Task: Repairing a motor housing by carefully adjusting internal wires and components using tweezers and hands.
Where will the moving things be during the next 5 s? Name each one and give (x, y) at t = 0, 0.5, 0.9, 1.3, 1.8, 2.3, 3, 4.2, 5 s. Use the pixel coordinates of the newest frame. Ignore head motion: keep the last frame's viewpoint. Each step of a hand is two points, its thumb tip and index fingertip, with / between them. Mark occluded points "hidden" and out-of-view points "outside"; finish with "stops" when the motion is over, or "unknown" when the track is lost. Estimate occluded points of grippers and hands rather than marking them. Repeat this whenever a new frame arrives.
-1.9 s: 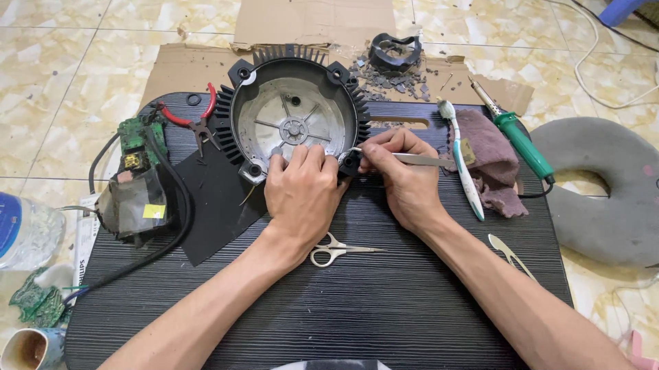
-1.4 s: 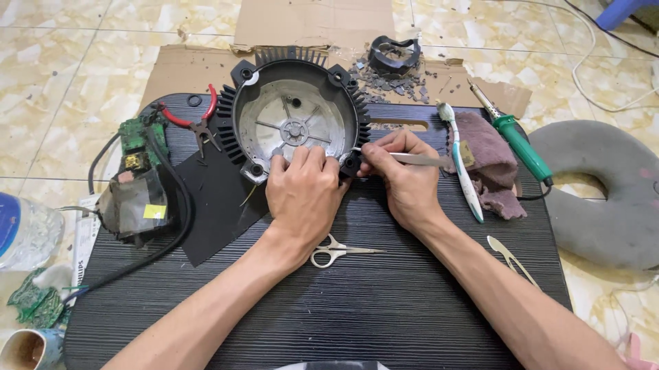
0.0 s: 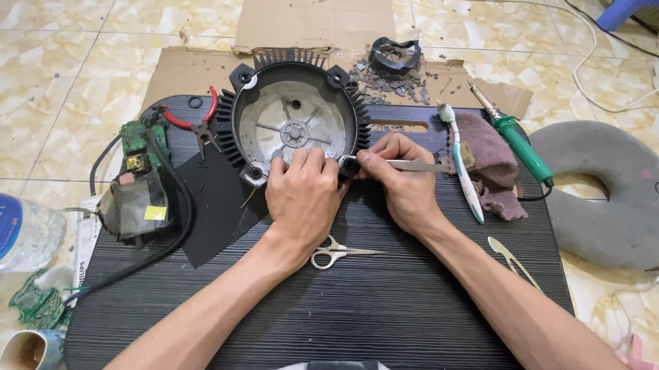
metal tweezers: (402, 164) (401, 166) (400, 161) (400, 162) (403, 163) (376, 154) (372, 172) (380, 169) (376, 175)
right hand: (361, 152)/(380, 165) (360, 152)/(377, 165) (363, 148)/(377, 160) (367, 146)/(377, 156) (385, 193)/(371, 134) (378, 163)/(374, 132) (362, 153)/(355, 152) (361, 147)/(358, 150) (355, 152)/(353, 156)

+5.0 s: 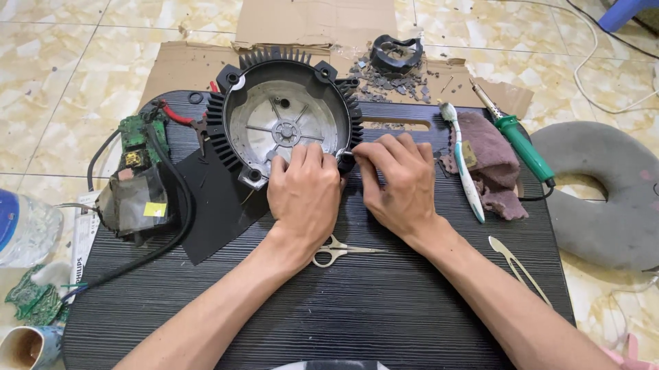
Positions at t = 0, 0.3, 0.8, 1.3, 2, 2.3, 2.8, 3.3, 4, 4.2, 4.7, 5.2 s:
right hand: (358, 152)/(356, 155) (362, 148)/(360, 152) (363, 149)/(361, 153) (360, 152)/(356, 155) (366, 149)/(361, 151) (365, 147)/(361, 150) (366, 149)/(362, 152) (359, 155)/(355, 158) (368, 146)/(366, 151) (361, 152)/(359, 156) (361, 152)/(359, 156) (372, 148)/(370, 152)

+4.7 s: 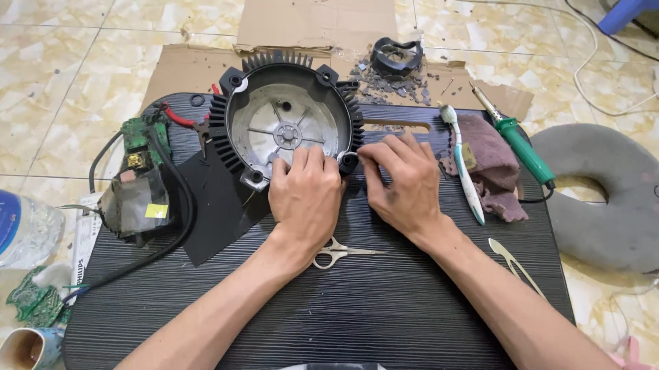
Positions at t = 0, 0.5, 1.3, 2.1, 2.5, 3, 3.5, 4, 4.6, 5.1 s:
left hand: (341, 177)/(325, 169) (343, 181)/(326, 169) (343, 184)/(326, 168) (340, 187)/(324, 168) (341, 183)/(325, 169) (344, 181)/(325, 169) (342, 187)/(324, 173) (299, 152)/(292, 134) (256, 162)/(211, 101) (255, 156)/(213, 98)
right hand: (362, 153)/(359, 157) (373, 149)/(370, 153) (373, 143)/(368, 148) (365, 151)/(362, 155) (364, 150)/(361, 155) (370, 147)/(367, 149) (372, 146)/(363, 147) (370, 162)/(353, 160) (379, 165)/(353, 160) (384, 159)/(361, 155)

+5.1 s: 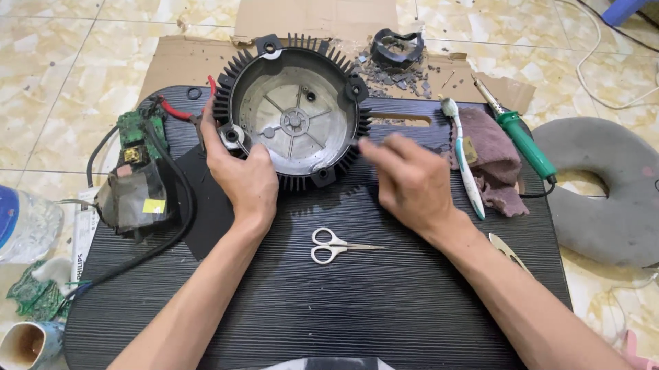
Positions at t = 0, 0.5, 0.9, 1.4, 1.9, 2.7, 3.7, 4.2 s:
metal tweezers: (381, 161) (381, 160) (382, 162) (380, 164) (386, 165) (374, 170) (389, 141) (389, 152)
left hand: (252, 152)/(208, 94) (253, 151)/(209, 93) (252, 151)/(211, 97) (251, 152)/(212, 94) (250, 149)/(211, 96) (250, 148)/(209, 99) (253, 149)/(217, 92) (251, 145)/(220, 86)
right hand: (383, 155)/(359, 151) (381, 153)/(361, 155) (381, 156)/(365, 157) (380, 158)/(363, 160) (381, 158)/(365, 158) (375, 167)/(356, 165) (385, 132)/(371, 136) (387, 145)/(369, 146)

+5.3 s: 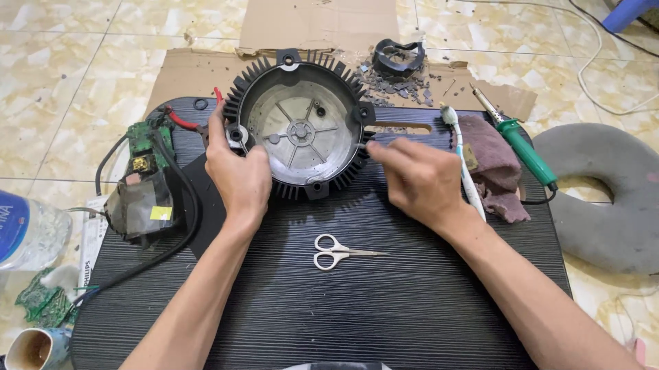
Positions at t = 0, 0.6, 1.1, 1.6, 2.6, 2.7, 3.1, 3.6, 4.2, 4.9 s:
metal tweezers: (388, 162) (381, 176) (388, 170) (391, 173) (357, 195) (381, 177) (361, 191) (382, 179) stops
left hand: (256, 151)/(228, 94) (287, 154)/(236, 122) (272, 160)/(228, 116) (268, 158)/(228, 113) (275, 166)/(226, 135) (277, 168)/(229, 136) (281, 163)/(234, 143) (299, 163)/(243, 149) (277, 156)/(240, 126) (280, 167)/(238, 141)
right hand: (386, 154)/(369, 159) (380, 168)/(361, 170) (390, 162)/(366, 162) (392, 163)/(368, 165) (361, 195)/(338, 182) (380, 177)/(358, 164) (361, 196)/(339, 176) (382, 181)/(362, 167) (382, 176)/(362, 162) (375, 176)/(361, 170)

